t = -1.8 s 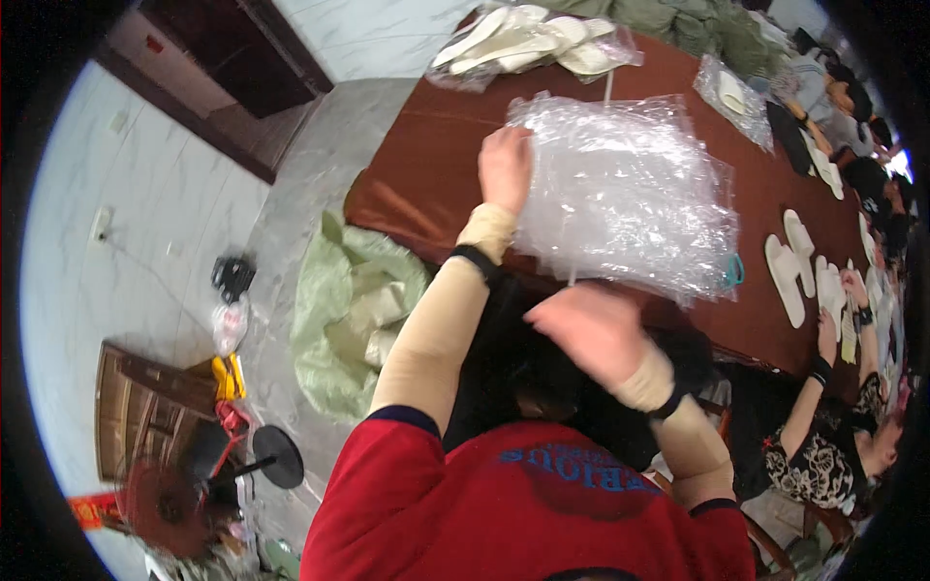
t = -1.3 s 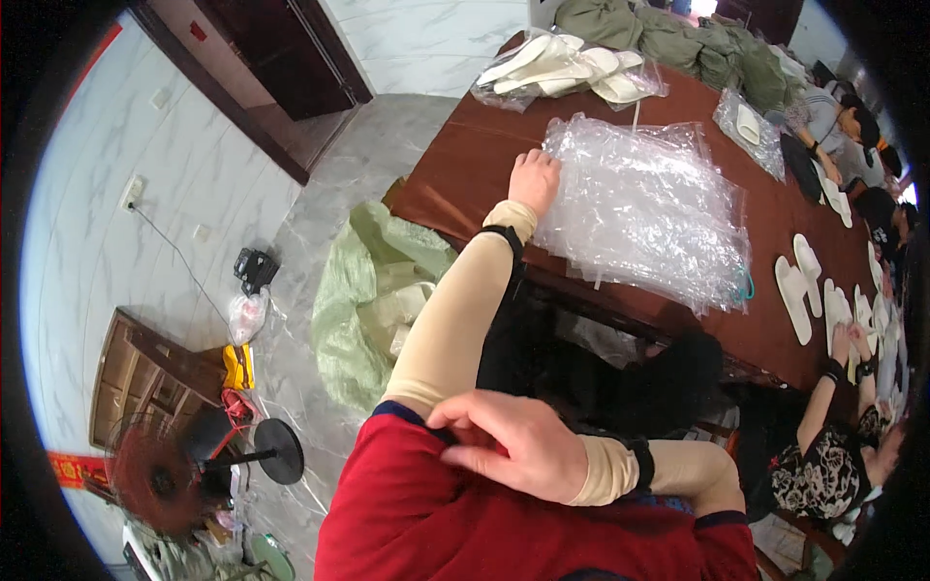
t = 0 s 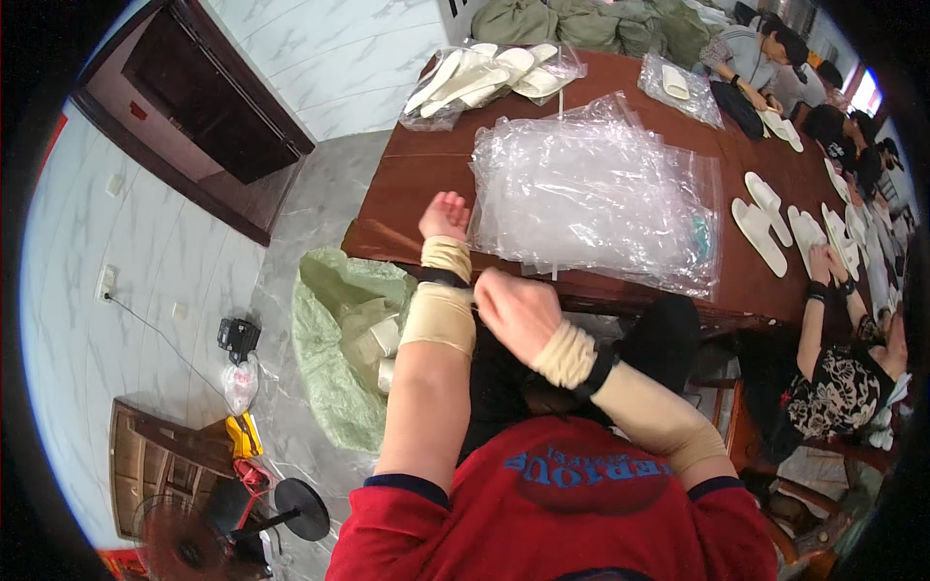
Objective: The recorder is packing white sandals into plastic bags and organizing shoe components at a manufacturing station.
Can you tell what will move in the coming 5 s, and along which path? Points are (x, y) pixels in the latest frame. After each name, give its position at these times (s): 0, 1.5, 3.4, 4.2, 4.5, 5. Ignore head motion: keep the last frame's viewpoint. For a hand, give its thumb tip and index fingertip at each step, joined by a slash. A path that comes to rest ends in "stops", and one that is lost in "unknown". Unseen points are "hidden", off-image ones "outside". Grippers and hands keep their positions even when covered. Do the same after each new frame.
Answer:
pair of white sandals: hidden hidden (382, 341) (613, 197) stops
clear plastic bag: hidden hidden (379, 345) (601, 207) stops
left hand: (438, 197)/(442, 191) (698, 368)/(702, 368) (374, 343)/(375, 345) (553, 186)/(551, 157) (549, 212)/(542, 207) (562, 215)/(548, 210)
right hand: (485, 297)/(492, 293) (612, 234)/(587, 220) (633, 241)/(612, 222) (609, 245)/(604, 224) (612, 242)/(609, 227) (669, 203)/(669, 200)

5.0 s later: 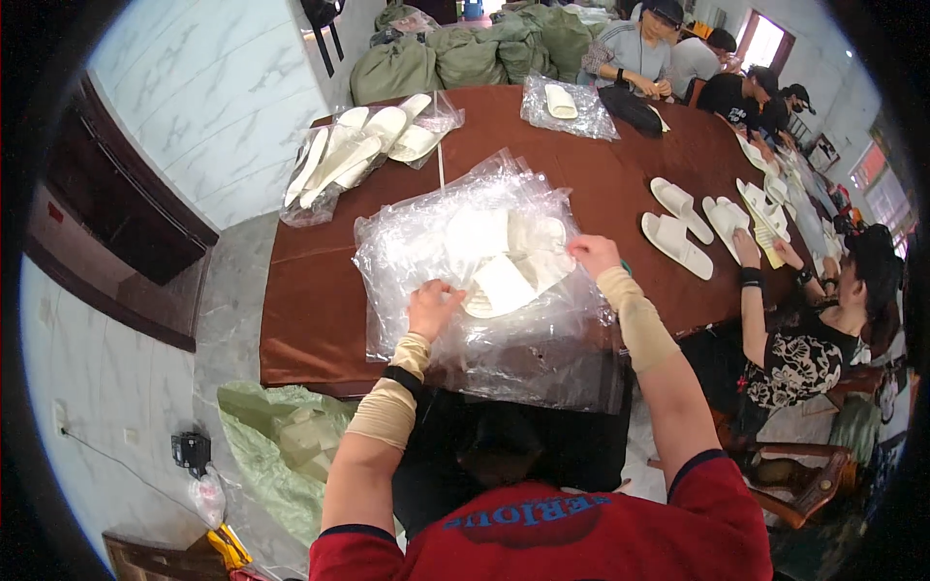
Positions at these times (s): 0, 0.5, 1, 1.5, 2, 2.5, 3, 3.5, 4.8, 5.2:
pair of white sandals: (509, 259) (509, 259) (509, 259) (506, 262) (501, 264) (541, 218) (482, 288) (575, 252) (640, 224) (640, 224)
clear plastic bag: (506, 264) (526, 263) (523, 268) (513, 270) (509, 274) (525, 239) (475, 285) (497, 279) (505, 282) (496, 276)
left hand: (460, 294)/(445, 289) (466, 301)/(453, 293) (461, 302)/(450, 296) (461, 304)/(446, 296) (468, 303)/(451, 293) (443, 279)/(442, 280) (391, 269)/(382, 252) (433, 295)/(418, 267) (516, 332)/(518, 287) (484, 293)/(489, 274)
right hand: (572, 248)/(572, 245) (612, 241)/(613, 238) (584, 256)/(585, 258) (559, 256)/(563, 255) (545, 244)/(548, 234) (605, 206)/(601, 202) (528, 258)/(526, 252) (633, 235)/(633, 228) (636, 295)/(641, 291) (604, 326)/(603, 322)

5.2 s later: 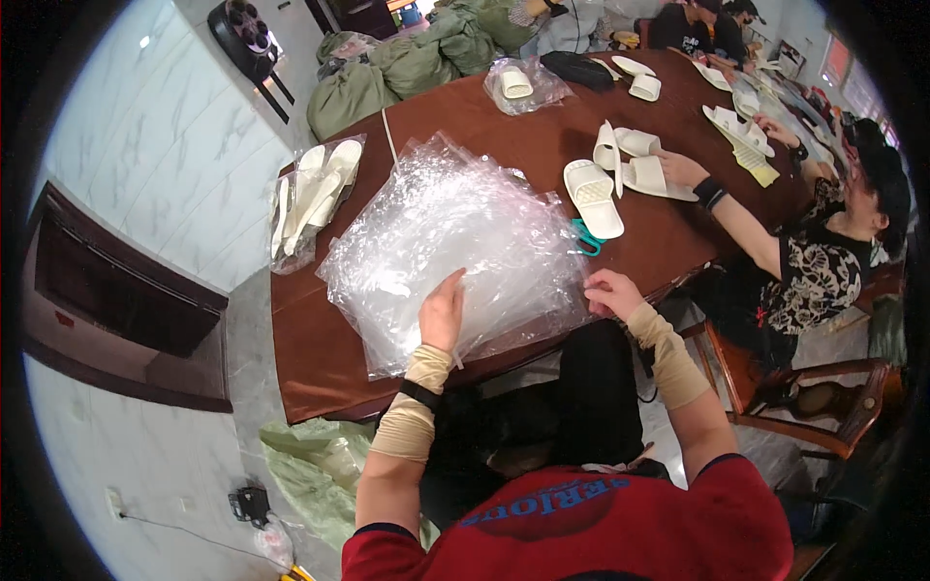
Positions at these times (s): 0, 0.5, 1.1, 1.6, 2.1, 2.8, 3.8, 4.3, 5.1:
clear plastic bag: (480, 269) (468, 256) (461, 262) (459, 251) (459, 251) (459, 251) hidden hidden hidden
pair of white sandals: hidden hidden hidden hidden (378, 452) (369, 460) (415, 284) (445, 276) (445, 276)
clear plastic bag: hidden hidden hidden hidden (376, 455) (371, 462) (420, 285) (460, 273) (457, 278)
left hand: (462, 289)/(462, 270) (461, 285)/(451, 262) (451, 307)/(447, 288) (392, 325)/(392, 299) (380, 467)/(382, 468) (366, 489)/(373, 481) (352, 308)/(352, 295) (411, 326)/(398, 296) (414, 328)/(401, 297)
right hand: (592, 290)/(591, 286) (572, 243)/(566, 233) (555, 231)/(548, 217) (519, 301)/(501, 269) (526, 286)/(500, 262) (526, 289)/(500, 265) (512, 302)/(501, 274) (549, 234)/(544, 224) (507, 231)/(496, 226)

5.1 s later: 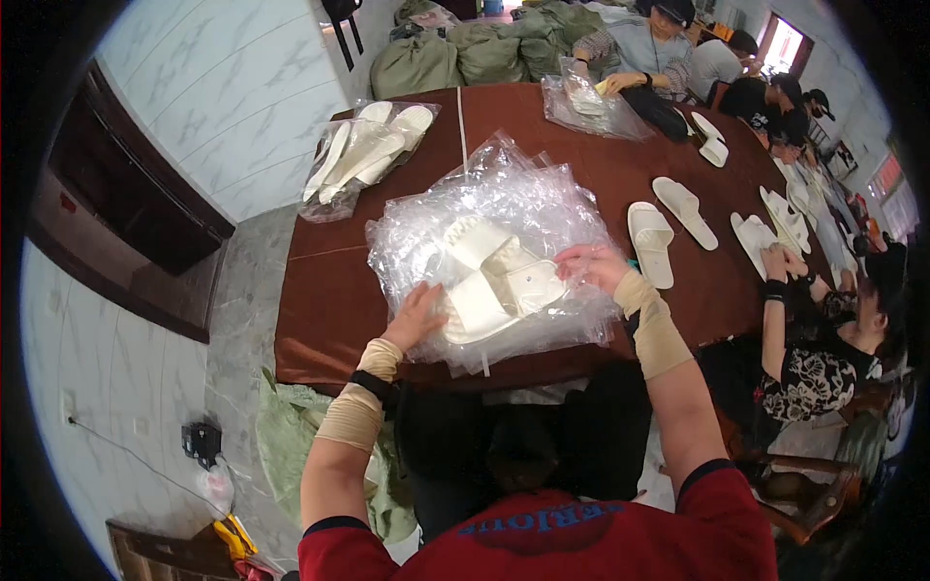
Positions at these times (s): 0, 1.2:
pair of white sandals: (498, 280) (483, 268)
clear plastic bag: (506, 283) (487, 270)
left hand: (445, 320)/(440, 283) (421, 292)/(411, 262)
right hand: (576, 255)/(563, 246) (535, 264)/(532, 243)

